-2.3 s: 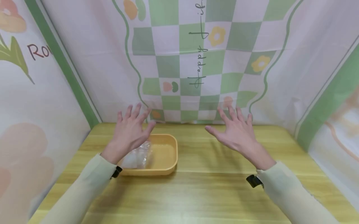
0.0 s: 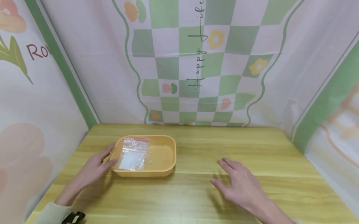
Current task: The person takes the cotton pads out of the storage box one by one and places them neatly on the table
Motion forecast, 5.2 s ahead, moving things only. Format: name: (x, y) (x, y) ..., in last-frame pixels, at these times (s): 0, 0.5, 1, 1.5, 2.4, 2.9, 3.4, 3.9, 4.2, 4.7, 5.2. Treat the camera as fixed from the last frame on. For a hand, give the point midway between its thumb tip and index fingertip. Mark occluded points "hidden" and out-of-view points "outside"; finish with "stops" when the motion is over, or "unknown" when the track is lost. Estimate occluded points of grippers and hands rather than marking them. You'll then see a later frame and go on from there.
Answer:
yellow plastic storage box: (144, 156) (144, 156) (145, 156) (150, 155) (153, 155) stops
cotton pad in clear zip bag: (134, 154) (134, 154) (134, 154) (134, 154) (134, 154) (134, 154) (146, 149) (148, 149) (149, 147) (156, 140) (177, 127)
left hand: (124, 150) (122, 155) (123, 157) (129, 156) (133, 155) stops
right hand: (222, 170) (221, 178) (218, 181) (208, 176) (164, 152) (160, 154) (160, 150) (157, 148) (156, 146) (162, 138) (185, 125)

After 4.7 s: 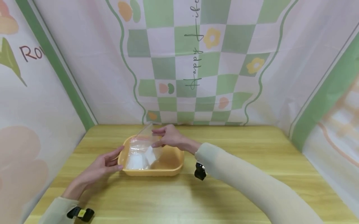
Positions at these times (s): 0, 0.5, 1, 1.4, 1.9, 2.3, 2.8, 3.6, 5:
cotton pad in clear zip bag: (149, 144) (169, 130) (193, 128) (199, 136) (200, 143) (199, 144) (199, 145) (199, 144) (197, 141)
right hand: (159, 138) (182, 125) (206, 123) (212, 131) (212, 139) (211, 141) (211, 142) (212, 141) (205, 137)

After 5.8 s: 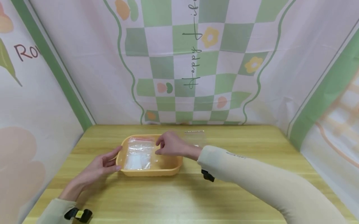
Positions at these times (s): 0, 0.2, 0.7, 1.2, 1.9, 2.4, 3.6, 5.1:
cotton pad in clear zip bag: (140, 154) (140, 154) (140, 154) (138, 154) (143, 153) (146, 154) (144, 151) (176, 130)
right hand: (164, 150) (158, 152) (154, 155) (158, 159) (162, 151) (161, 148) (156, 149) (187, 124)

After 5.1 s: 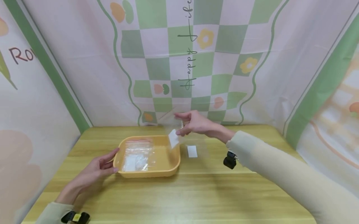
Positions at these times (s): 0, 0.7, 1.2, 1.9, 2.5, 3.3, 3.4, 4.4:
cotton pad in clear zip bag: (172, 131) (204, 132) (213, 136) (214, 139) stops
right hand: (183, 124) (215, 127) (224, 131) (225, 136) (226, 140) stops

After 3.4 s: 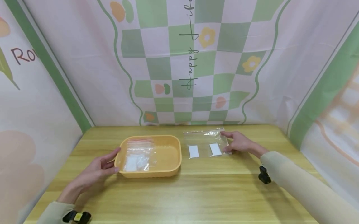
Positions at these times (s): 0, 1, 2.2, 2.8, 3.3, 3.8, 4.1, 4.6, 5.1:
right hand: (229, 141) (229, 141) (222, 134) (203, 133) (179, 140) (165, 146) (159, 150) (155, 155) (153, 154)

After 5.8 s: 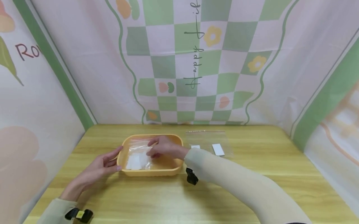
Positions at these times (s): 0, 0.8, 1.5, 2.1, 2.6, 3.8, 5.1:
cotton pad in clear zip bag: (142, 154) (142, 153) (147, 147) (168, 133) (201, 124) (237, 142) (239, 144)
right hand: (155, 151) (151, 152) (160, 143) (180, 129) (216, 120) (253, 137) (251, 144)

